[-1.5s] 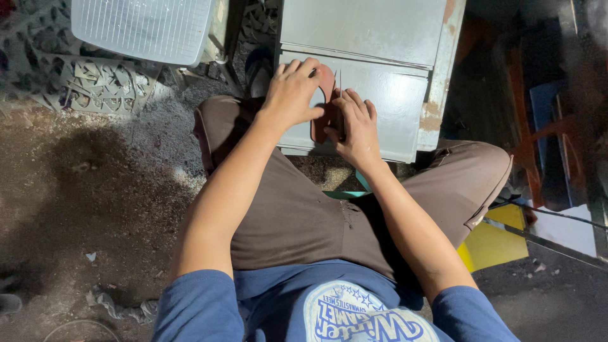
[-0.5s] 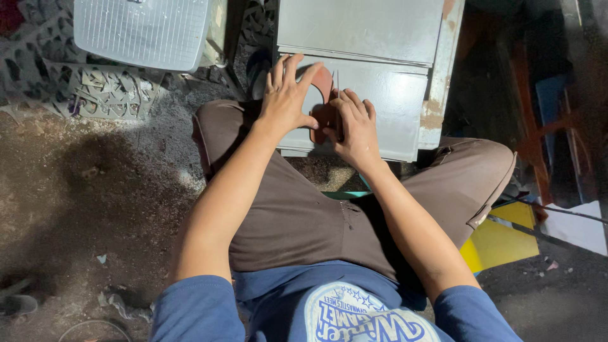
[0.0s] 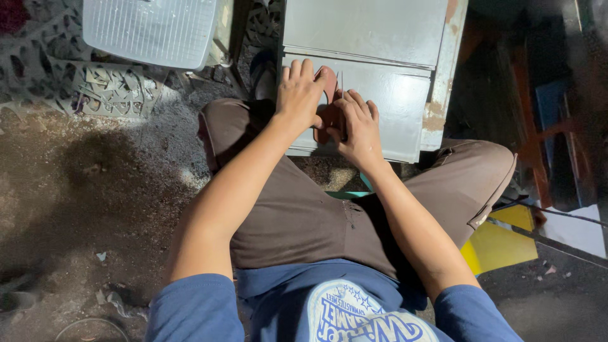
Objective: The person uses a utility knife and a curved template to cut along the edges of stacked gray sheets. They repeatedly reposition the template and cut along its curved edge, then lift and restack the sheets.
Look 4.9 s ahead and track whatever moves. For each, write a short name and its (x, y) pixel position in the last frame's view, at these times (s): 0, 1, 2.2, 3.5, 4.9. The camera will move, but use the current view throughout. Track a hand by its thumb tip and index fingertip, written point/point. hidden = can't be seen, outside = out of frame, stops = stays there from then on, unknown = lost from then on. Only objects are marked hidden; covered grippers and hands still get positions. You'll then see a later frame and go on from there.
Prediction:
dark-handled pointed knife tool: (342, 98) (350, 117) (338, 111) (349, 55) (337, 44)
reddish-brown curved template: (330, 98) (333, 95) (330, 91) (321, 121) (325, 118)
left hand: (318, 124)/(324, 69) (314, 118)/(326, 72) (317, 121)/(324, 72) (317, 119)/(322, 102) (322, 122)/(335, 79)
right hand: (332, 131)/(337, 102) (335, 109)/(337, 103) (326, 103)/(328, 97) (332, 53)/(334, 58) (325, 52)/(329, 58)

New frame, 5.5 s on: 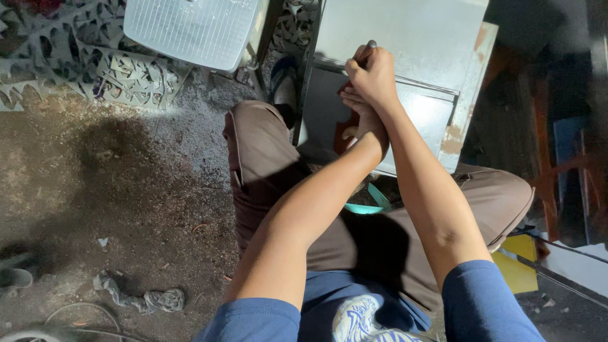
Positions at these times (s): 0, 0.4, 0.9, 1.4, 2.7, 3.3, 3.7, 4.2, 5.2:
dark-handled pointed knife tool: (365, 54) (364, 55) (366, 53) (369, 53) (377, 149) hidden hidden hidden (360, 129)
left hand: (342, 132)/(361, 95) (341, 130)/(360, 95) (341, 130)/(359, 94) (339, 132)/(354, 92) (342, 123)/(357, 94) (354, 117)/(358, 97) (360, 114)/(358, 97) (357, 115)/(357, 99) (347, 107)/(347, 97)
right hand: (354, 63)/(360, 71) (352, 63)/(360, 71) (354, 60)/(362, 68) (362, 54)/(370, 64) (366, 146)/(368, 141) (356, 136)/(371, 114) (355, 137)/(370, 114) (352, 135)/(369, 114) (360, 130)/(360, 126)

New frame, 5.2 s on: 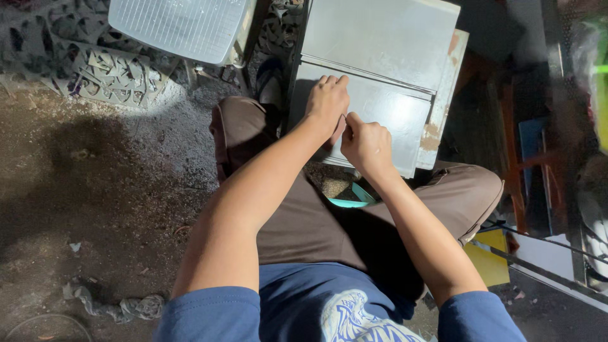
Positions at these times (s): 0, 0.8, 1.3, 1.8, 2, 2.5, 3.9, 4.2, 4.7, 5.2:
dark-handled pointed knife tool: (349, 128) (341, 131) (348, 124) (378, 120) (370, 120) (349, 163) (318, 152) stops
left hand: (335, 109)/(335, 99) (338, 98)/(337, 98) (333, 123)/(336, 104) (322, 119)/(331, 95) (324, 118)/(335, 93) (332, 103)/(335, 96) stops
right hand: (349, 129)/(349, 125) (344, 133)/(340, 132) (344, 126)/(341, 123) (373, 124)/(372, 117) (365, 123)/(365, 116) (340, 159)/(341, 151) (313, 147)/(319, 140) (312, 147)/(318, 138) stops

